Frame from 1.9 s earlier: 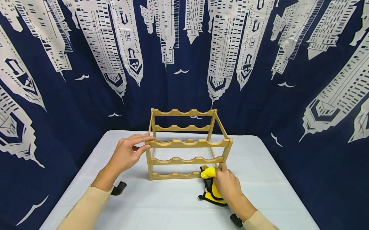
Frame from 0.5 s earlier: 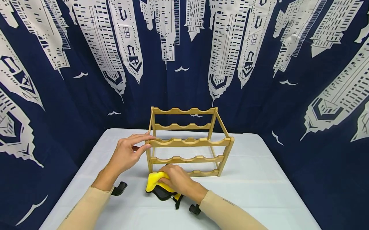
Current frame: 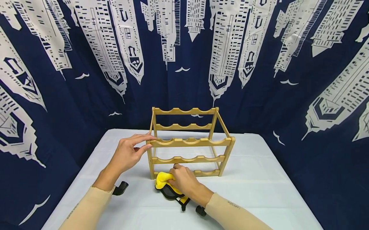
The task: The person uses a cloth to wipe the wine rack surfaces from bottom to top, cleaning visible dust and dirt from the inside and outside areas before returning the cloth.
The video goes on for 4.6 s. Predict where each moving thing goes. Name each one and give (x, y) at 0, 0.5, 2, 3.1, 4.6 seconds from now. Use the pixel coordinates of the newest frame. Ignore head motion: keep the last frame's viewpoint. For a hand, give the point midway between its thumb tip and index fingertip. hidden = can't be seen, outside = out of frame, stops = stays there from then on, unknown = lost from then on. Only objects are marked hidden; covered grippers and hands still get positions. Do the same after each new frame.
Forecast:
yellow cloth with black trim: (169, 186) (189, 184) (204, 177) (155, 163) (171, 164)
right hand: (173, 178) (193, 176) (208, 170) (159, 154) (176, 160)

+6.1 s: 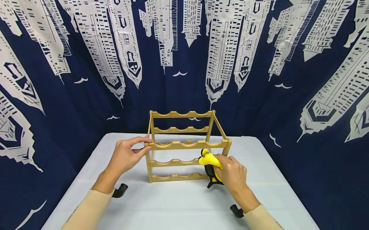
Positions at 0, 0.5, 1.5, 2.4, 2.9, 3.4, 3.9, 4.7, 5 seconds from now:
yellow cloth with black trim: (212, 166) (214, 164) (186, 165) (154, 151) (154, 155) (161, 153) (173, 151) (190, 152) (192, 151)
right hand: (218, 161) (222, 160) (193, 156) (158, 146) (156, 146) (164, 148) (176, 144) (192, 146) (195, 144)

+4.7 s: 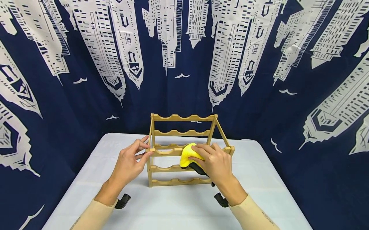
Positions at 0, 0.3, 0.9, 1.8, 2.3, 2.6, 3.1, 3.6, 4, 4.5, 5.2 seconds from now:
yellow cloth with black trim: (192, 158) (195, 158) (216, 159) (224, 158) (220, 158) (224, 156) (229, 159) (222, 181) (223, 191) (241, 177) (220, 153)
right hand: (194, 153) (197, 150) (221, 152) (234, 149) (227, 153) (227, 155) (238, 157) (230, 175) (227, 185) (244, 170) (225, 151)

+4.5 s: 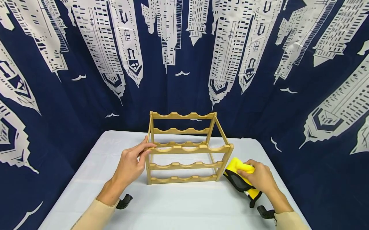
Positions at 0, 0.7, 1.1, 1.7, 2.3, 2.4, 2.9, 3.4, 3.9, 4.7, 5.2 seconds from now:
yellow cloth with black trim: (240, 176) (219, 152) (205, 152) (193, 147) (180, 149) (179, 150) (179, 152) (178, 150) (178, 150) (185, 150) (194, 150)
right hand: (244, 168) (225, 149) (207, 150) (199, 147) (185, 147) (184, 148) (184, 149) (183, 148) (183, 149) (190, 152) (200, 153)

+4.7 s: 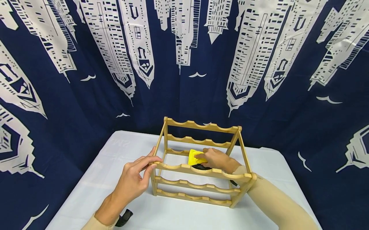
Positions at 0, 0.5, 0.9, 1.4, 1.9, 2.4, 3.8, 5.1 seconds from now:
yellow cloth with black trim: (197, 158) (207, 160) (195, 155) (190, 145) (211, 145) (201, 143) (221, 153) (259, 178)
left hand: (162, 163) (163, 163) (163, 163) (164, 163) (163, 163) (163, 164) (163, 163) (254, 178)
right hand: (202, 161) (213, 163) (203, 158) (198, 148) (218, 150) (208, 147) (227, 156) (259, 174)

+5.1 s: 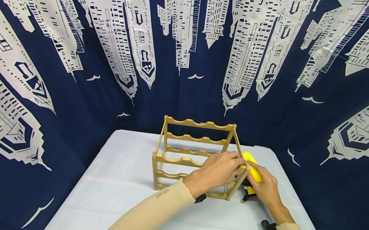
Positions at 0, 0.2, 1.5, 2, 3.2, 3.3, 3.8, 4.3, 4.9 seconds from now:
yellow cloth with black trim: (252, 171) (253, 171) (246, 175) (248, 175) (201, 194) (197, 192) (186, 194) (185, 194) (184, 197)
wooden wine rack: (197, 158) (197, 158) (190, 153) (193, 152) (202, 156) stops
left hand: (248, 169) (248, 169) (203, 171) (191, 168) (195, 172) (195, 173) (195, 172) stops
right hand: (252, 168) (254, 168) (252, 171) (257, 171) (211, 187) (207, 185) (200, 172) (191, 180) (189, 189)

